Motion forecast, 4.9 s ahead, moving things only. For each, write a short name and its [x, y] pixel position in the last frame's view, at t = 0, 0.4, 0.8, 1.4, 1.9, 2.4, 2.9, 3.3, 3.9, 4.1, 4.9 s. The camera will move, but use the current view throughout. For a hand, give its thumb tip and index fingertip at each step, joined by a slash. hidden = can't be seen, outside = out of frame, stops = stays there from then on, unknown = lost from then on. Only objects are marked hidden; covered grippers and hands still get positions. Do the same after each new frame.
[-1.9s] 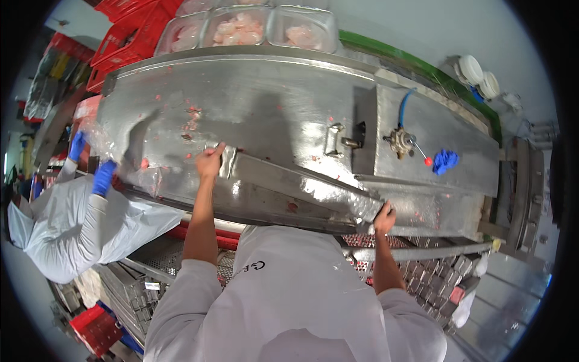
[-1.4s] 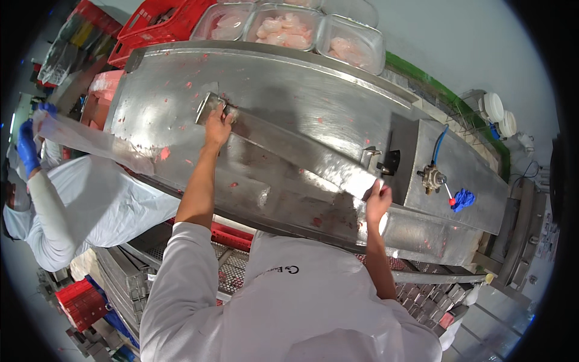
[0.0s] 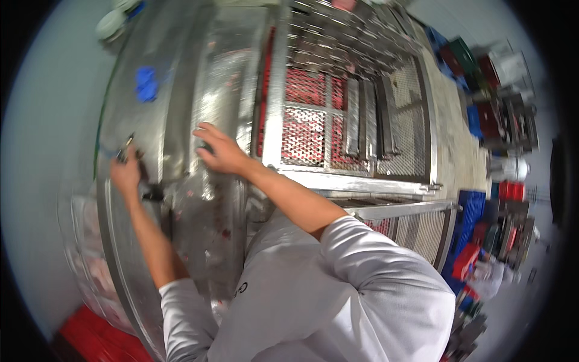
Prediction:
long steel mold: [163, 240] [163, 240] [163, 240] [163, 240] [163, 240] [163, 240] [163, 240] [168, 276] [167, 283] [157, 300] [306, 320]
long steel mold: [369, 118] [369, 118] [368, 130] [367, 132] [345, 81] [200, 185] [212, 230] stops
valve lever with red knob: [128, 144] [96, 195] [77, 194] [121, 120] [126, 135] stops
left hand: [128, 151]/[113, 160] [96, 200]/[86, 202] [77, 192]/[71, 195] [125, 115]/[110, 119] [191, 74]/[207, 85] [160, 231]/[168, 221] [194, 284]/[202, 286] [170, 313]/[165, 326] [166, 334]/[167, 333] [151, 343]/[152, 342] [366, 353]/[368, 350]
right hand: [203, 151]/[200, 131] [365, 177]/[367, 176] [365, 180]/[362, 174] [398, 106]/[406, 119] [323, 131]/[374, 141] [190, 280]/[182, 275] [225, 275]/[220, 268] [177, 266]/[150, 267] [176, 265]/[149, 264] [171, 275]/[143, 273] [282, 324]/[278, 340]

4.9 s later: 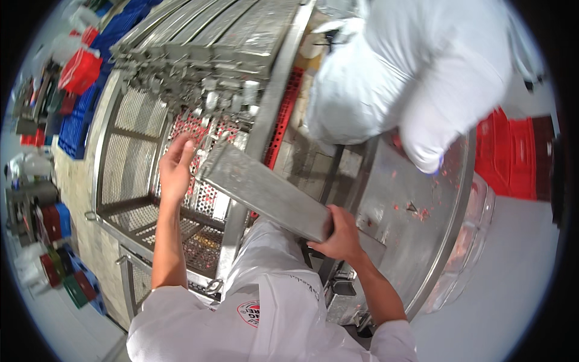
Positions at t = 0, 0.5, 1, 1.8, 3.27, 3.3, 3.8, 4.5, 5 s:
long steel mold: [282, 200] [241, 171] [221, 165] [220, 153] hidden hidden hidden hidden hidden
long steel mold: [342, 294] hidden hidden hidden [386, 270] [387, 271] [395, 268] stops
left hand: [196, 144]/[194, 135] [217, 200]/[208, 175] [215, 185]/[205, 177] [221, 171]/[220, 167] [427, 230]/[432, 222] [425, 228]/[433, 217] [410, 239]/[431, 227] stops
right hand: [314, 242]/[330, 209] [224, 182]/[213, 166] [251, 165]/[250, 147] [240, 168]/[240, 155] [348, 329]/[342, 330] [353, 330]/[348, 331] [373, 344]/[371, 348] [356, 361]/outside outside

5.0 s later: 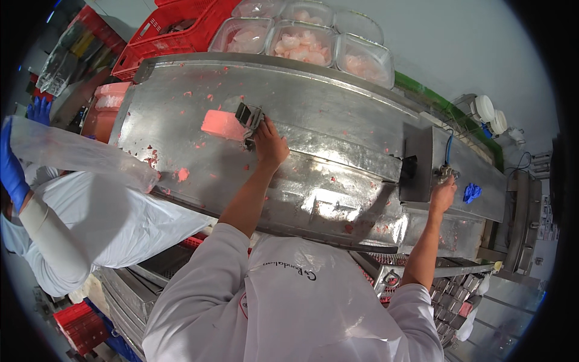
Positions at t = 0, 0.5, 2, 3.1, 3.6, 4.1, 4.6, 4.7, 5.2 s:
long steel mold: [326, 151] [326, 151] [327, 148] [327, 148] [327, 148] [327, 148] [327, 147] [325, 145] [247, 178]
long steel mold: hidden hidden [382, 327] [450, 279] [384, 200] [373, 224] stops
valve lever with red knob: [447, 181] [450, 186] [452, 165] [463, 186] stops
left hand: [284, 138]/[265, 117] [278, 138]/[263, 118] [451, 163]/[463, 147] [414, 202]/[414, 205] [342, 180]/[347, 190] [303, 194]/[293, 202] [246, 119]/[239, 120] [230, 108]/[225, 109] [145, 192]/[160, 182]
right hand: [447, 181]/[451, 176] [450, 194]/[450, 188] [366, 307]/[360, 307] [471, 248]/[475, 260] [331, 216]/[334, 212] [316, 239]/[321, 237] [342, 169]/[348, 143] [338, 168]/[343, 141] [309, 179]/[308, 145]

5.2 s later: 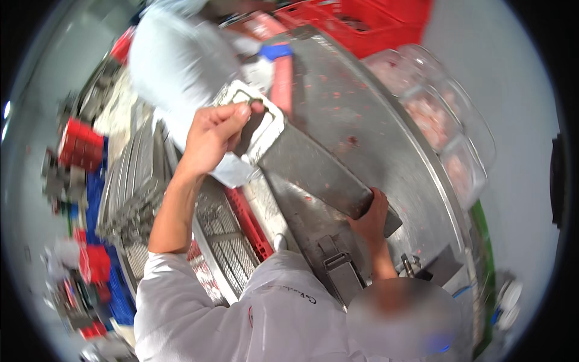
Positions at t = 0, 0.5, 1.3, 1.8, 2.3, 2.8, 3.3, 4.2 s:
long steel mold: [312, 167] [218, 246] [212, 260] [216, 261] hidden hidden hidden hidden
long steel mold: [346, 281] [346, 281] [346, 281] [346, 281] [346, 281] [354, 299] [360, 275] [383, 216]
left hand: [243, 109]/[257, 114] [191, 260]/[174, 245] [219, 275]/[210, 277] [228, 268]/[222, 269] [207, 243]/[208, 236] [331, 255]/[325, 251] [366, 206]/[355, 204] [359, 170]/[354, 153]
right hand: [349, 213]/[370, 188] [225, 252]/[208, 237] [202, 238]/[193, 225] [200, 242]/[194, 230] [226, 261]/[224, 248] [397, 333]/[398, 335] [378, 339]/[365, 343] [421, 274]/[419, 280]

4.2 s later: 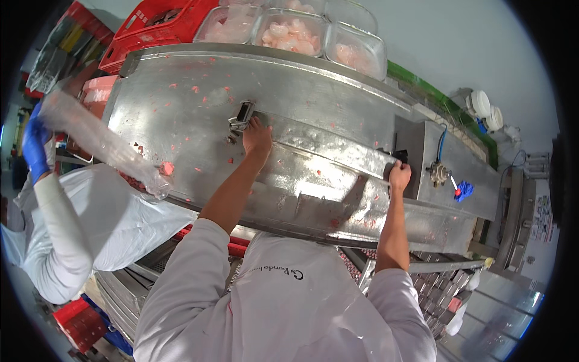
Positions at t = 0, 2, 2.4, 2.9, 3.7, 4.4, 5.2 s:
long steel mold: hidden hidden hidden [371, 307] [369, 316] [435, 337] [386, 224]
valve lever with red knob: [454, 185] [438, 180] [448, 193] [448, 164] [441, 147] [453, 183] [453, 183]
left hand: [269, 129]/[252, 119] [279, 129]/[259, 118] [389, 178]/[397, 161] [451, 169]/[451, 149] [449, 155]/[453, 133] [457, 306]/[449, 309] [344, 187]/[331, 198]
right hand: [397, 159]/[399, 164] [438, 180]/[440, 178] [437, 195]/[441, 190] [346, 298]/[342, 300] [348, 302]/[338, 305] [449, 353]/outside [333, 241]/[348, 237]

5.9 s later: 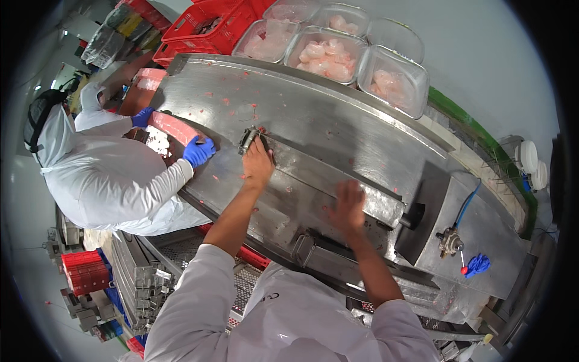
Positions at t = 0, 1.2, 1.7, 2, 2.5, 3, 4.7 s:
long steel mold: [330, 179] [205, 294] [212, 310] [228, 303] [235, 303] hidden hidden
long steel mold: [362, 270] [362, 270] [362, 270] [362, 270] [362, 270] [362, 270] [351, 194]
valve lever with red knob: [462, 260] [462, 260] [462, 260] [462, 260] [462, 260] [462, 260] [460, 274]
left hand: [269, 149]/[255, 136] [214, 311]/[192, 304] [230, 323]/[223, 327] [242, 310]/[236, 315] [240, 297]/[241, 302] [235, 258]/[233, 251] [294, 147]/[290, 133]
right hand: [329, 206]/[341, 185] [218, 296]/[201, 294] [201, 296]/[182, 289] [205, 285]/[188, 277] [208, 288]/[193, 280] [253, 286]/[250, 281] [445, 229]/[462, 234]

